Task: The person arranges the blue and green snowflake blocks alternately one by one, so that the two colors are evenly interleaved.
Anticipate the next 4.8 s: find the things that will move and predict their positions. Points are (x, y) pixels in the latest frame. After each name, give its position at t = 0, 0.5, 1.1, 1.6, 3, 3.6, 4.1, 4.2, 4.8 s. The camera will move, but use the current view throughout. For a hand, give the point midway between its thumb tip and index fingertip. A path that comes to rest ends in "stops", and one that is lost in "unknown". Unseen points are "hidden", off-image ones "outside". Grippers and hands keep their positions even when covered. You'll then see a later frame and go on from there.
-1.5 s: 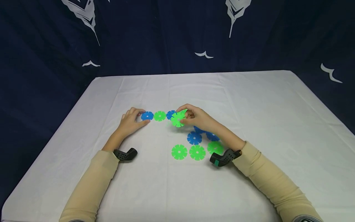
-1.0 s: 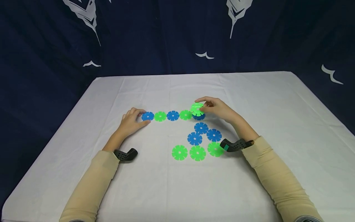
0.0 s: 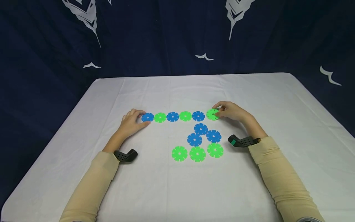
blue snowflake block: (195, 140) (195, 140) (195, 140) (195, 140) (195, 140) (194, 139) (195, 139) (195, 138) (208, 122)
right hand: (217, 112) (216, 114) (215, 116) (214, 116) (198, 136) (197, 141) (197, 138) (197, 137) (210, 119)

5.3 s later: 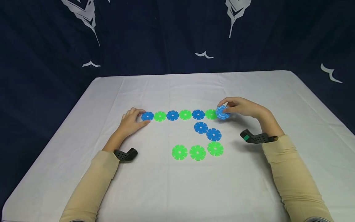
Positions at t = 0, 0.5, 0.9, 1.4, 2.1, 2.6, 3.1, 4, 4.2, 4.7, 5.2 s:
right hand: (224, 109) (229, 110) (228, 110) (228, 114) (227, 115) (226, 115) (226, 115) (223, 108) (216, 108) (192, 130) (183, 150)

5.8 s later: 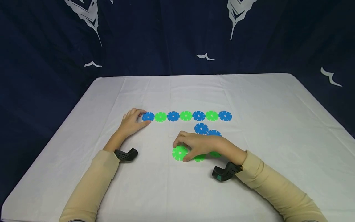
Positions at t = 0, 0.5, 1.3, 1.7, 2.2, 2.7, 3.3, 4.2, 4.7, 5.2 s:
green snowflake block: (180, 153) (180, 153) (188, 135) (201, 120) (222, 112) (237, 111) (240, 115) stops
right hand: (183, 155) (182, 155) (190, 135) (203, 120) (226, 111) (239, 108) (242, 112) (242, 113) (241, 112) (241, 103)

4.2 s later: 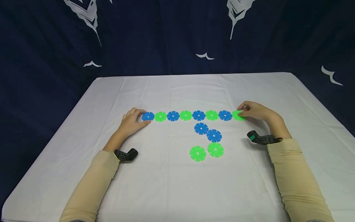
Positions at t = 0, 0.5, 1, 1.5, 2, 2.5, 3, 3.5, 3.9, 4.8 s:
blue snowflake block: (201, 128) (201, 128) (201, 128) (201, 128) (201, 128) (201, 128) (197, 126) (208, 121) (226, 116) (256, 112)
right hand: (242, 112) (241, 112) (241, 103) (218, 108) (207, 128) (205, 128) (201, 127) (210, 118) (232, 112) (264, 108)

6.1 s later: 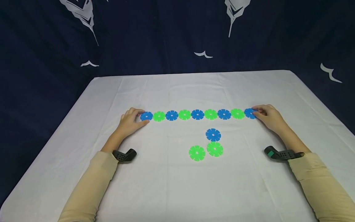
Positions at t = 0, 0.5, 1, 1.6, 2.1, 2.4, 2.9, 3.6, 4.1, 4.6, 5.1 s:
green snowflake block: (197, 153) (197, 153) (197, 153) (197, 153) (197, 153) (197, 153) (197, 153) (196, 152) (196, 152) (196, 151) (201, 140)
right hand: (257, 110) (258, 109) (258, 108) (261, 104) (245, 104) (222, 120) (200, 150) (199, 153) (199, 153) (199, 151) (204, 137)

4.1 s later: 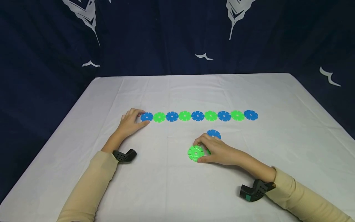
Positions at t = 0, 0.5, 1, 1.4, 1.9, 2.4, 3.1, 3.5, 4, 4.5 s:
green snowflake block: (196, 153) (196, 152) (201, 141) (213, 124) (233, 109) (251, 103) (268, 110) (266, 113) stops
right hand: (199, 153) (199, 151) (205, 138) (216, 121) (236, 104) (257, 99) (274, 106) (273, 108) (271, 110) (270, 111)

